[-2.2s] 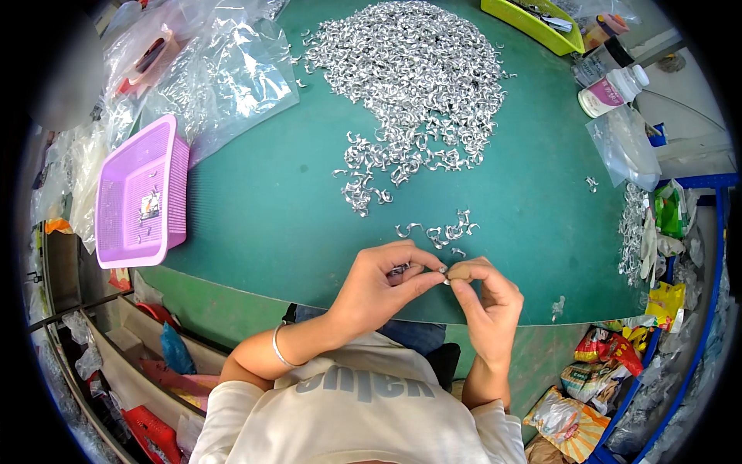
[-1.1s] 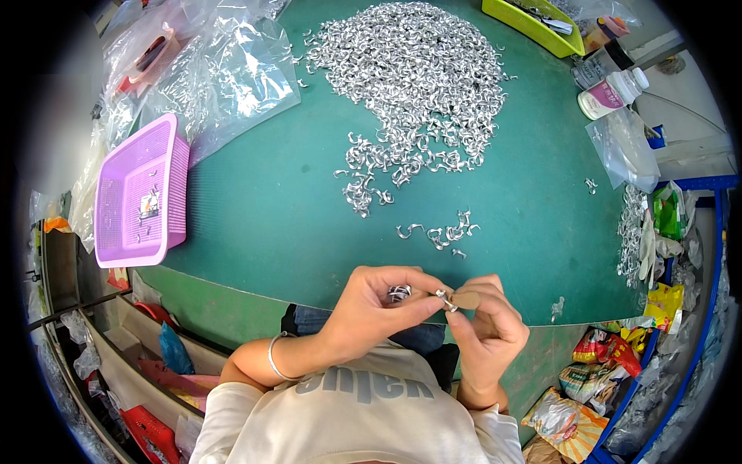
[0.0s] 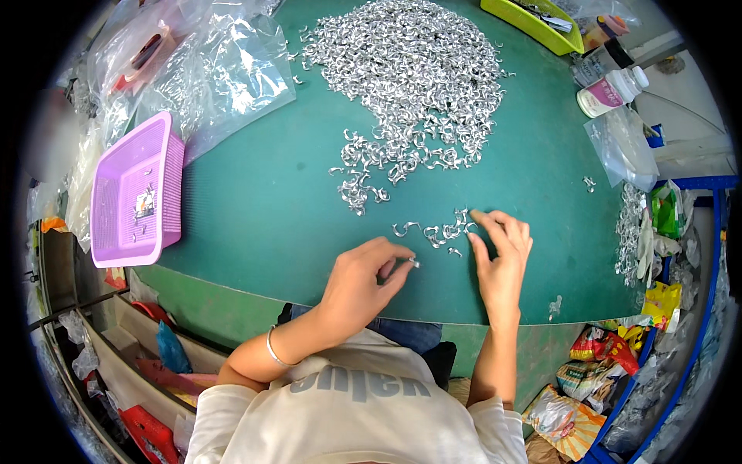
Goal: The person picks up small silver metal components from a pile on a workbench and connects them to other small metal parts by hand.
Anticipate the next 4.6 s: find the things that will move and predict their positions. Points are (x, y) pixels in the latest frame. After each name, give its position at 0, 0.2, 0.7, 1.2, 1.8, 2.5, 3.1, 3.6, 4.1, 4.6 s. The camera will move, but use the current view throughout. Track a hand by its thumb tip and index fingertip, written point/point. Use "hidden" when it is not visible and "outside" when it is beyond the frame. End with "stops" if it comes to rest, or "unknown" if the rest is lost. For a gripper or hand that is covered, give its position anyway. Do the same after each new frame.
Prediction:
handful of silver metal parts: hidden hidden hidden hidden (342, 267) (340, 285) (337, 250) (368, 281) (365, 295) (362, 301)
curved silver metal piece: (415, 263) (406, 260) (399, 263) (399, 263) (399, 263) (399, 263) (399, 263) (412, 285) (412, 306) (409, 313)
curved silver metal piece: (471, 227) (470, 236) (469, 235) (486, 254) stops
curved silver metal piece: hidden hidden hidden (384, 211) (392, 267) (395, 290) (349, 256) hidden hidden hidden
left hand: (406, 267)/(409, 258) (400, 262)/(402, 253) (374, 239)/(372, 215) (333, 227)/(331, 215) (382, 275)/(384, 265) (382, 297)/(384, 281) (355, 249)/(362, 240) (398, 288)/(402, 277) (398, 308)/(402, 298) (398, 313)/(403, 304)
right hand: (477, 238)/(482, 218) (474, 243)/(479, 226) (467, 237)/(472, 221) (403, 214)/(402, 203) (398, 273)/(404, 253) (392, 301)/(402, 282) (441, 278)/(444, 263) (414, 296)/(422, 282) (408, 316)/(422, 302) (405, 324)/(419, 309)

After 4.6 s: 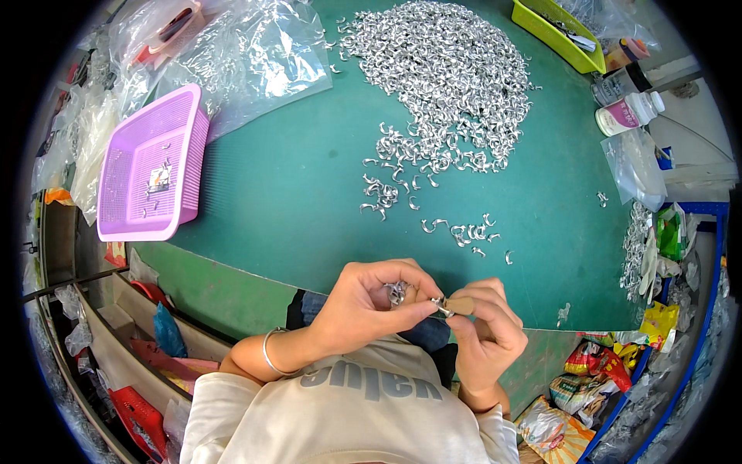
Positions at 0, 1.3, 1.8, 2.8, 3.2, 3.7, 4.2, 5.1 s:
handful of silver metal parts: (395, 292) (390, 304) (388, 305) (389, 285) (377, 291) (373, 295) (376, 291) hidden
curved silver metal piece: (442, 306) (441, 317) (441, 317) (457, 305) (443, 315) (437, 314) (441, 315) hidden
left hand: (430, 306)/(436, 297) (428, 327)/(429, 312) (428, 330)/(428, 314) (410, 294)/(439, 266) (411, 297)/(425, 286) (412, 306)/(419, 295) (409, 298)/(420, 282) (168, 185)/(165, 176)
right hand: (435, 317)/(451, 303) (438, 314)/(445, 302) (440, 312)/(443, 301) (459, 301)/(460, 292) (445, 310)/(446, 298) (440, 309)/(443, 296) (442, 307)/(444, 295) (493, 231)/(499, 220)

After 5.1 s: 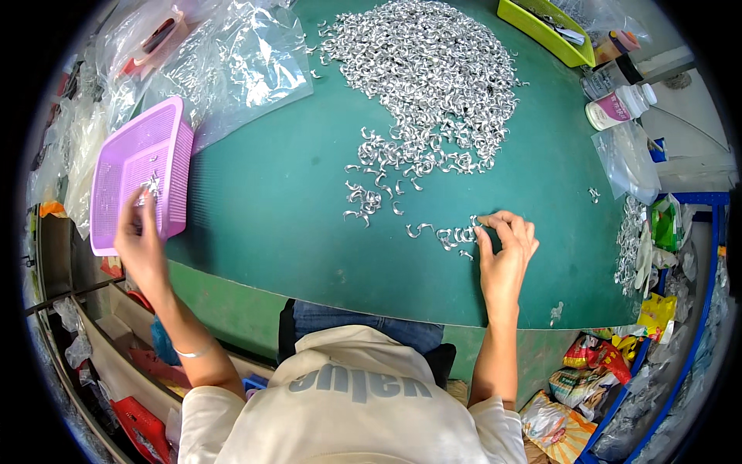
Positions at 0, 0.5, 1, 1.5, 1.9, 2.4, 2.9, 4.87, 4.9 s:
handful of silver metal parts: hidden hidden (402, 259) (396, 279) (392, 284) (390, 289) (385, 292) stops
curved silver metal piece: (475, 220) (483, 216) (448, 272) (449, 283) (446, 289) (443, 294) (439, 299) (433, 307) (431, 305)
left hand: (156, 198)/(153, 189) (423, 279)/(428, 266) (437, 268)/(442, 260) (429, 291)/(440, 277) (425, 296)/(437, 283) (425, 299)/(439, 283) (425, 305)/(436, 289) (419, 303)/(432, 295) (419, 302)/(431, 294)
right hand: (483, 233)/(488, 221) (484, 227)/(491, 212) (449, 278)/(466, 256) (447, 290)/(456, 276) (444, 297)/(453, 283) (440, 303)/(453, 289) (437, 307)/(450, 293) (423, 317)/(441, 304) (422, 316)/(440, 302)

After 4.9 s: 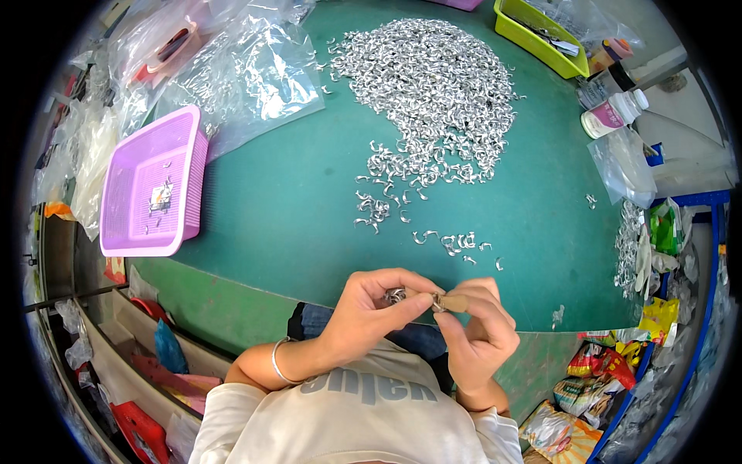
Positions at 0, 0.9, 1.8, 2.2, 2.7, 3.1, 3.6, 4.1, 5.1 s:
handful of silver metal parts: (394, 296) hidden (398, 286) (395, 294) (364, 267) (358, 253) (362, 260) (361, 268) (402, 278)
curved silver metal piece: (437, 304) (422, 258) (425, 258) (425, 258) (425, 258) hidden hidden hidden hidden
curved silver metal piece: (485, 246) (484, 246) (450, 288) (449, 297) (393, 256) (390, 246) (386, 256) (382, 272) (440, 285)
left hand: (426, 300)/(437, 293) (418, 266)/(421, 248) (430, 289)/(439, 285) (432, 297)/(444, 287) (385, 261)/(389, 254) (386, 253)/(388, 251) (385, 262)/(391, 255) (384, 275)/(392, 265) (434, 280)/(451, 269)
right hand: (429, 314)/(446, 300) (492, 251)/(496, 247) (445, 296)/(462, 284) (443, 306)/(459, 294) (446, 265)/(455, 246) (417, 225)/(420, 214) (420, 267)/(428, 242) (405, 293)/(414, 268) (427, 291)/(447, 282)

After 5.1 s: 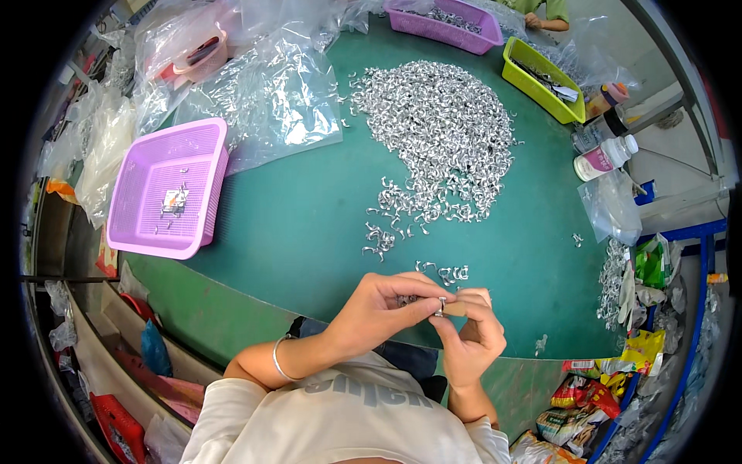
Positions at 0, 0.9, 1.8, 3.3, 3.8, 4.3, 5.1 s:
small cluster of silver metal parts: (577, 240) (577, 240) (577, 240) (577, 240) (569, 235) (571, 235) (580, 180)
handful of silver metal parts: (407, 300) (393, 276) hidden hidden (337, 296) (343, 298) (336, 290)
left hand: (434, 304)/(449, 296) (399, 268)/(409, 261) (434, 185)/(444, 189) (388, 265)/(392, 256) (351, 281)/(355, 270) (360, 283)/(363, 275) (350, 276)/(353, 271)
right hand: (426, 313)/(445, 306) (465, 189)/(487, 160) (450, 226)/(459, 187) (574, 269)/(584, 260) (567, 236)/(572, 233) (572, 242)/(573, 234) (584, 179)/(581, 175)

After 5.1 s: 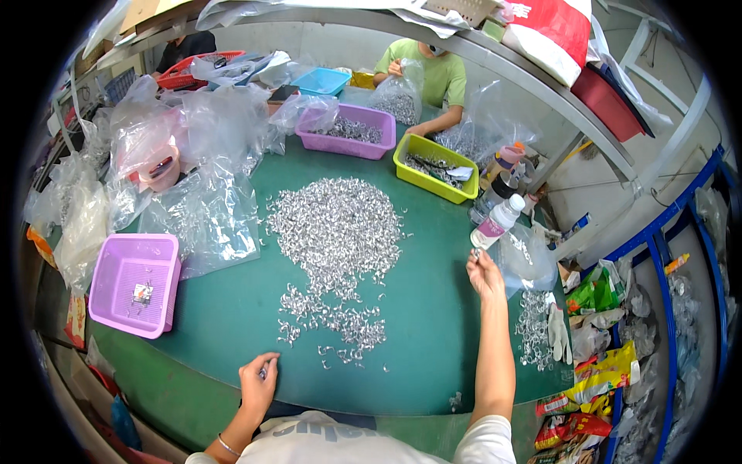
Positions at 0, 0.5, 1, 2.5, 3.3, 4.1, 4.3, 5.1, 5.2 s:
small cluster of silver metal parts: (475, 252) (464, 156) (459, 157) (453, 167) (426, 206) hidden hidden hidden hidden
left hand: (273, 361)/(275, 357) (265, 372)/(265, 364) (271, 393)/(266, 379) (269, 392)/(265, 379) (265, 369)/(264, 363) (259, 373)/(264, 369) (260, 381)/(263, 374) (269, 372)/(272, 366) (270, 370)/(272, 364)
right hand: (480, 250)/(477, 247) (469, 148)/(468, 148) (464, 149)/(462, 149) (459, 161)/(459, 161) (425, 202)/(423, 200) (450, 130)/(453, 127) (441, 137)/(443, 133) (335, 344)/(329, 309) (333, 353)/(326, 320)

